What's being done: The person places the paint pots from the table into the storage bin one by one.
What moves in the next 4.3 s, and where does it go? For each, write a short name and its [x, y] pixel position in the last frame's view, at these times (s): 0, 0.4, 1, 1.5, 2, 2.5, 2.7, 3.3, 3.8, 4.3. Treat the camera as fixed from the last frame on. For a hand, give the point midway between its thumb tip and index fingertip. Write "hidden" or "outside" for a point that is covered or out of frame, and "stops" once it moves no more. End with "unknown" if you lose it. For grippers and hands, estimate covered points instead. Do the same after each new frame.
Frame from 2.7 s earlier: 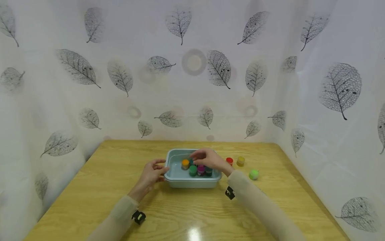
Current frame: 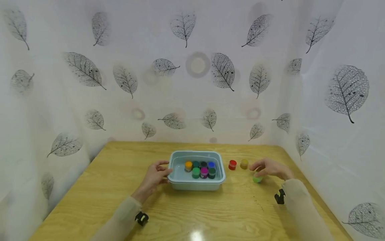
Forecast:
light green paint pot: [257, 179] [257, 178] [253, 174] [243, 169] [231, 165] [222, 162] [221, 162] [211, 165] [203, 166] [194, 168]
right hand: [253, 173] [256, 178] [252, 175] [242, 168] [229, 166] [220, 161] [218, 162] [209, 167] [201, 166] [191, 168]

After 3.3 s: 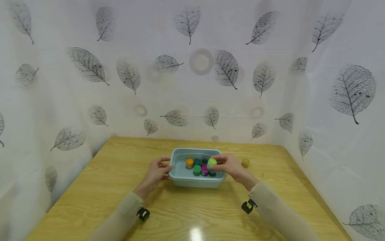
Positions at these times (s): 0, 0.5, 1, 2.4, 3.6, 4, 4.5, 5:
light green paint pot: [212, 163] [204, 164] [195, 165] [190, 168] stops
right hand: [210, 165] [202, 163] [193, 165] [188, 168] [192, 167] [198, 163] [211, 155] [221, 155]

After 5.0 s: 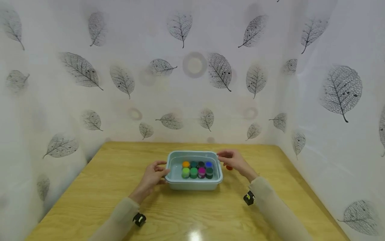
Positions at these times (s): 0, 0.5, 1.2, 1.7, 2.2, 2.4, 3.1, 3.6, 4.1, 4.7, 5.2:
red paint pot: [229, 167] [229, 167] [228, 165] [228, 166] [227, 163] [226, 161] [220, 155] [207, 158] [195, 159] [184, 161] [179, 164]
right hand: [217, 157] [227, 157] [226, 162] [226, 166] [225, 164] [224, 161] [216, 154] [204, 158] [191, 159] [180, 161] [175, 164]

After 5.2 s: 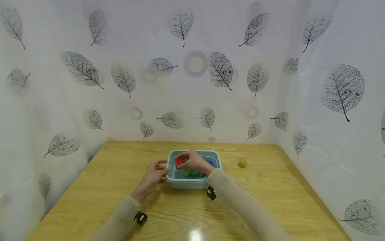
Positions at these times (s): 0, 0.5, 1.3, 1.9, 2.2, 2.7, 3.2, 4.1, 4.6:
right hand: [176, 163] [175, 164] [176, 164] [178, 165] [178, 164] [182, 162] [188, 165] [216, 158] [229, 159]

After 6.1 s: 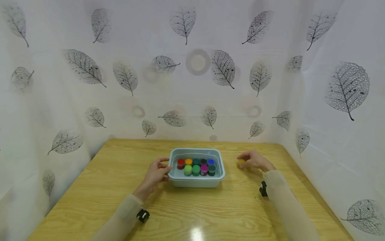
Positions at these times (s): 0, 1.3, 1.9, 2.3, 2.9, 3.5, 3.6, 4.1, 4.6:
yellow paint pot: [241, 163] [227, 156] [216, 158] [210, 160] [197, 163] [190, 166] [188, 166] [181, 170] [180, 170]
right hand: [239, 163] [224, 158] [213, 159] [207, 161] [194, 164] [187, 167] [185, 167] [179, 170] [178, 171]

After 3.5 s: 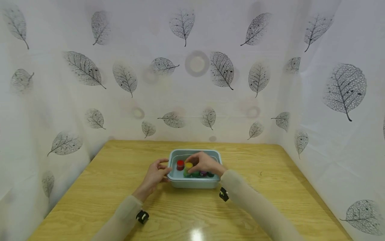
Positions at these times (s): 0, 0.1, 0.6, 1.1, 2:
yellow paint pot: [189, 167] [188, 167] [180, 171] stops
right hand: [186, 168] [184, 168] [178, 171] stops

